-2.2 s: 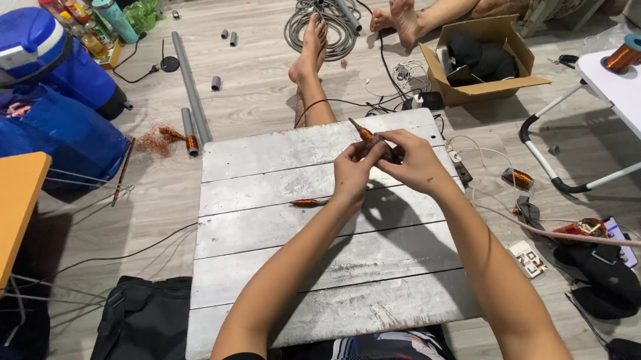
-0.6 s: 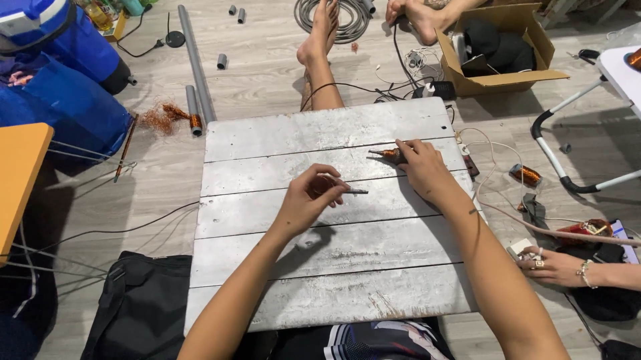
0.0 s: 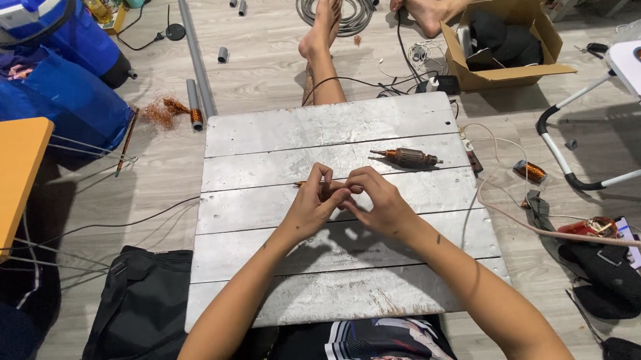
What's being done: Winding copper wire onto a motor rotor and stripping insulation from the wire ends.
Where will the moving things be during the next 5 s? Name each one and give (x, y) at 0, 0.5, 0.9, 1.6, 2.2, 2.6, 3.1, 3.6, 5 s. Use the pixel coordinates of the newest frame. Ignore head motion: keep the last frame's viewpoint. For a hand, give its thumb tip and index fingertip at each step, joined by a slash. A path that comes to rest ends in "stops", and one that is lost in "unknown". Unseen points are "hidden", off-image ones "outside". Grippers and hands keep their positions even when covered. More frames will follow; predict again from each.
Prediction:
left hand: (350, 188)/(332, 184) (316, 177)/(307, 194) (240, 240)/(238, 253) (331, 214)/(327, 201) (242, 220)/(250, 231) (201, 222)/(209, 230) (307, 230)/(307, 241) (330, 202)/(329, 206) (342, 179)/(354, 174)
right hand: (342, 202)/(345, 186) (340, 200)/(333, 188) (346, 205)/(339, 200) (329, 216)/(334, 212) (345, 200)/(350, 199) (363, 186)/(360, 186) (339, 226)/(329, 209) (355, 202)/(342, 172) (365, 169)/(368, 169)

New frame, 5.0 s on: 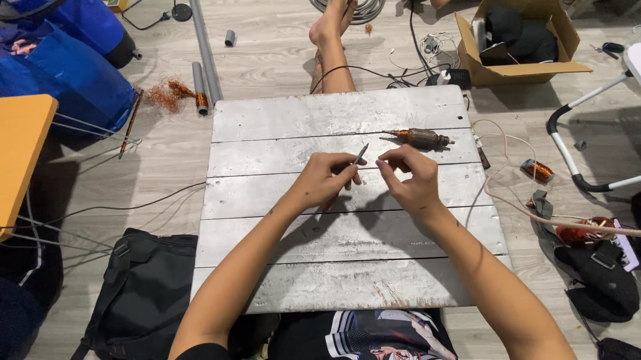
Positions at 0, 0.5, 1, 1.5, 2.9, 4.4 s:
thin metal rod wound with copper wire: (344, 178) (332, 191) (326, 198) (335, 231) (332, 230) (313, 205)
left hand: (352, 168)/(364, 164) (338, 184)/(348, 170) (333, 180)/(339, 187) (357, 226)/(356, 230) (357, 232)/(355, 234) (327, 187)/(322, 197)
right hand: (376, 159)/(379, 159) (344, 177)/(346, 177) (350, 188)/(351, 186) (357, 193)/(354, 193) (353, 198)/(352, 197) (350, 197)/(348, 196)

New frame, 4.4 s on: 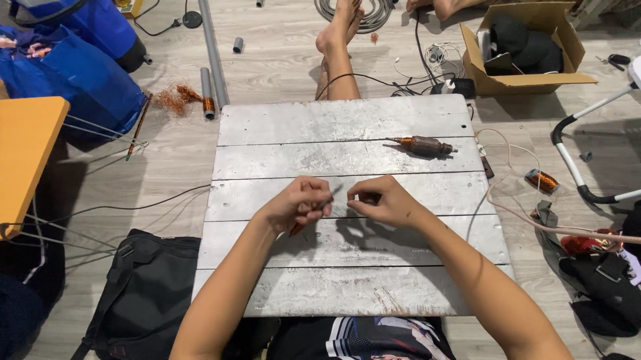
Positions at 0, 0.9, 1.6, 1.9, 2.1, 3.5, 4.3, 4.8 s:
thin metal rod wound with copper wire: (316, 210) (313, 197) (327, 209) (319, 209) (336, 233) (324, 215) stops
left hand: (330, 193)/(325, 202) (320, 177)/(318, 186) (340, 197)/(338, 204) (335, 194)/(329, 202) (354, 228)/(346, 234) (340, 203)/(343, 205) (341, 215)/(341, 217) (344, 206)/(343, 211)
right hand: (352, 203)/(351, 202) (358, 191)/(360, 189) (355, 212)/(357, 210) (356, 207)/(358, 204) (355, 201)/(355, 201) (355, 210)/(352, 207) (352, 200)/(349, 196) (348, 202)/(348, 202)

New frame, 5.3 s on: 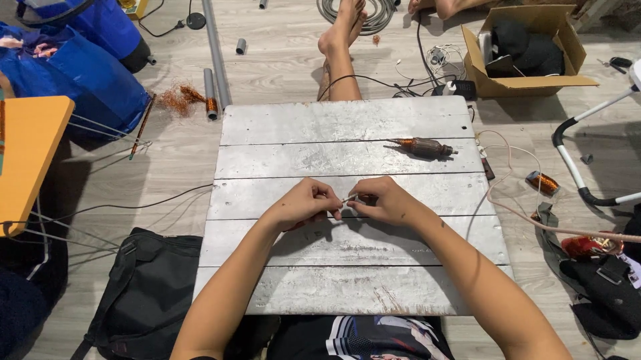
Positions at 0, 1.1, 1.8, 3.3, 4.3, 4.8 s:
thin metal rod wound with copper wire: (325, 211) (323, 205) (325, 210) (328, 219) (333, 229) (327, 206)
left hand: (338, 206)/(339, 212) (334, 199)/(336, 206) (343, 205)/(340, 212) (347, 214)/(343, 221) (349, 231)/(348, 236) (340, 195)/(344, 201)

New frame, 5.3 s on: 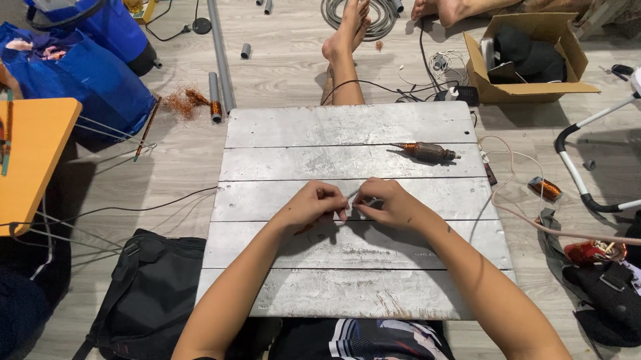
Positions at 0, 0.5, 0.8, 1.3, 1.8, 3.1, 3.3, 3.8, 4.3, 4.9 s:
thin metal rod wound with copper wire: (329, 211) (330, 222) (329, 210) (330, 222) (332, 216) (318, 189) (318, 190) (329, 193) (335, 196) (334, 199)
left hand: (346, 201)/(346, 210) (349, 221)/(355, 230) (346, 201)/(350, 207) (349, 215)/(352, 227) (347, 213)/(350, 222) (328, 171)/(334, 186) (328, 170)/(334, 185) (340, 171)/(343, 186) (345, 173)/(348, 188) (343, 176)/(347, 191)
right hand: (358, 207)/(364, 207) (355, 209)/(356, 208) (356, 211)/(358, 208) (355, 206)/(355, 202) (354, 210)/(358, 208) (365, 185)/(360, 156) (363, 187)/(357, 158) (360, 188)/(357, 151) (362, 185)/(354, 165) (365, 180)/(364, 173)

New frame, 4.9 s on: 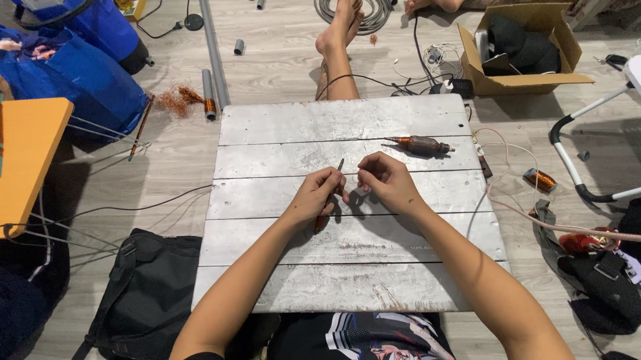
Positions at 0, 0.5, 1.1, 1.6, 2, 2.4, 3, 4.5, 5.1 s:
thin metal rod wound with copper wire: (330, 195) (329, 195) (332, 198) (325, 197) (321, 197) (318, 196) (311, 186) (285, 176) (277, 174)
left hand: (338, 172)/(342, 187) (338, 169)/(342, 183) (343, 173)/(346, 189) (335, 170)/(338, 185) (330, 167)/(333, 181) (326, 165)/(329, 177) (315, 159)/(319, 169) (290, 148)/(296, 164) (279, 147)/(282, 158)
right hand: (360, 176)/(359, 169) (376, 158)/(372, 152) (360, 175)/(363, 168) (359, 175)/(360, 176) (367, 165)/(363, 161) (381, 164)/(366, 159) (366, 172)/(361, 157) (361, 171)/(354, 170) (363, 173)/(359, 174)

